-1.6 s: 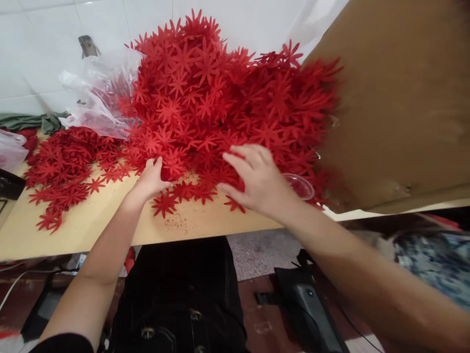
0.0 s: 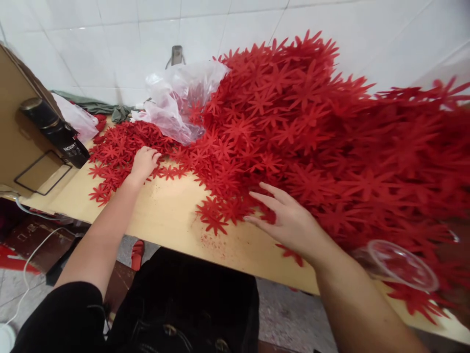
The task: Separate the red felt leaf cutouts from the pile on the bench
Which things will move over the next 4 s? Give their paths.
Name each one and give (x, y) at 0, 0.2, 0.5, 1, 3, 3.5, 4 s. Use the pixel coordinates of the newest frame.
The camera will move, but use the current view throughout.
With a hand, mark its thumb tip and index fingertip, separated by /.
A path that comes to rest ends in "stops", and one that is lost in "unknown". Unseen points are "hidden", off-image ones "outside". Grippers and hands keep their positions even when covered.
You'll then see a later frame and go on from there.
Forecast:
small stack of red felt leaf cutouts: (149, 152) (143, 147) (212, 186) (242, 209) hidden hidden (231, 202)
left hand: (160, 153)/(159, 152) (150, 144)/(152, 145) (200, 177)/(211, 184) (244, 199)/(255, 197) (222, 190)/(233, 174) (218, 184)/(253, 173) (222, 180)/(261, 171)
right hand: (246, 213)/(249, 193) (258, 210)/(254, 198) (243, 196)/(230, 187) (256, 195)/(250, 177) (217, 221)/(221, 183) (214, 221)/(223, 180) (229, 212)/(240, 171)

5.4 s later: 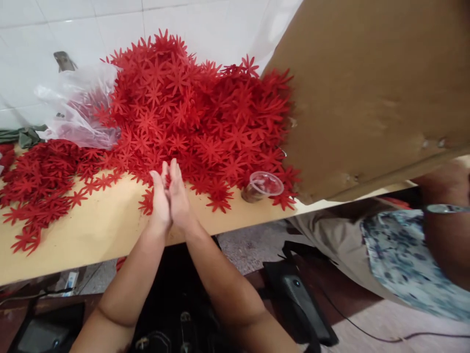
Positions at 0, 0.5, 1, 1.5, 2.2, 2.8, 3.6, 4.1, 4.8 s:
small stack of red felt leaf cutouts: (167, 181) (165, 191) (172, 192) (184, 189) (190, 191) (187, 190) (194, 194) (194, 194) (182, 194)
right hand: (171, 183)/(170, 160) (225, 165)/(216, 160) (240, 195)/(253, 194) (191, 196)/(191, 181) (190, 189)/(189, 189) (258, 184)/(266, 172) (187, 199)/(187, 192) (192, 192)/(193, 198) (195, 198)/(196, 199)

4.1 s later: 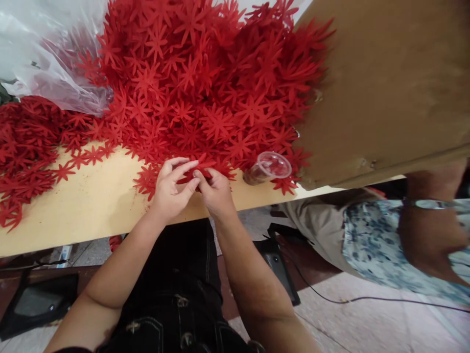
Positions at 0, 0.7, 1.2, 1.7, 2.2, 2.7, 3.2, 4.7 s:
small stack of red felt leaf cutouts: (195, 173) (182, 172) (168, 172) (187, 180) (194, 184) (183, 179) (188, 188) (178, 183)
left hand: (197, 178)/(198, 162) (177, 162)/(174, 165) (165, 171)/(167, 165) (191, 172)/(184, 172) (202, 192)/(202, 168) (192, 176)/(192, 181) (198, 184)/(196, 189) (185, 185)/(184, 177)
right hand: (193, 170)/(192, 178) (196, 177)/(196, 178) (200, 170)/(201, 180) (193, 182)/(189, 179) (196, 174)/(202, 186) (197, 179)/(200, 173) (196, 171)/(200, 177) (199, 167)/(203, 169)

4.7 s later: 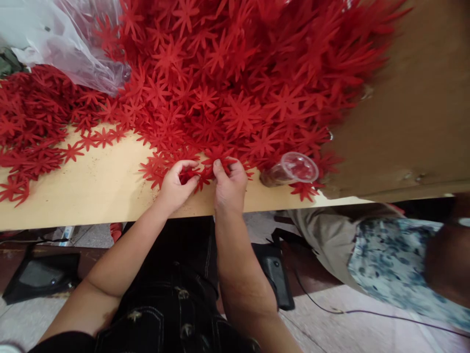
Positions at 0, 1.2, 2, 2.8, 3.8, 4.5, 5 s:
small stack of red felt leaf cutouts: (189, 175) (184, 179) (154, 176) (193, 166) (165, 149) (163, 149) (168, 148)
left hand: (198, 177)/(198, 169) (180, 168)/(180, 172) (157, 158)/(161, 166) (201, 169)/(197, 159) (173, 147)/(172, 153) (172, 149)/(173, 148) (176, 144)/(176, 141)
right hand: (215, 159)/(219, 162) (204, 157)/(202, 164) (198, 165)/(198, 162) (203, 141)/(201, 148) (172, 144)/(173, 142) (190, 126)/(188, 145) (183, 126)/(186, 145)

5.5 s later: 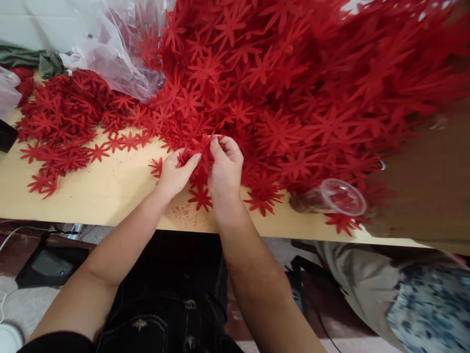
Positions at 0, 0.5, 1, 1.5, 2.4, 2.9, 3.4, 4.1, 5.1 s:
small stack of red felt leaf cutouts: (197, 154) (192, 152) (197, 156) (191, 154) (192, 158) (194, 154) (188, 153) (188, 152) (192, 129)
left hand: (200, 154)/(199, 156) (195, 155)/(194, 153) (203, 156)/(196, 159) (194, 149)/(191, 160) (200, 152)/(192, 152) (201, 152)/(195, 159) (189, 148)/(187, 152) (192, 144)/(189, 157) (193, 131)/(193, 122)
right hand: (213, 137)/(212, 142) (225, 134)/(227, 125) (207, 142)/(209, 147) (216, 139)/(216, 147) (230, 134)/(229, 122) (202, 141)/(206, 155) (217, 138)/(214, 136) (194, 147)/(195, 148) (197, 128)/(198, 132)

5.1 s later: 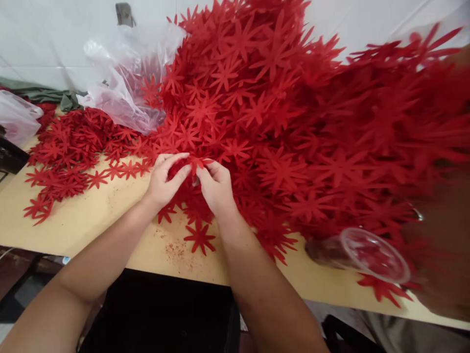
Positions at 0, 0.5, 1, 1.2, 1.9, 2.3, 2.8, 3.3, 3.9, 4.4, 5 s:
small stack of red felt leaf cutouts: (189, 166) (184, 166) (174, 162) (174, 166) (182, 171) (179, 171) (182, 171) (184, 171) (179, 167) (177, 170) (191, 175)
left hand: (189, 168)/(190, 158) (183, 160)/(178, 167) (177, 161)/(174, 161) (176, 169)/(177, 157) (196, 173)/(190, 172) (190, 173)/(187, 171) (183, 173)/(186, 163) (187, 169)/(181, 176) (179, 165)/(181, 163) (181, 167)/(182, 165) (193, 181)/(196, 169)
right hand: (192, 165)/(194, 169) (190, 165)/(191, 178) (201, 169)/(208, 149) (190, 172)/(195, 156) (185, 173)/(187, 166) (209, 157)/(212, 171) (194, 169)/(209, 146) (183, 175)/(185, 172) (203, 160)/(208, 176) (190, 170)/(201, 152) (204, 164)/(200, 165)

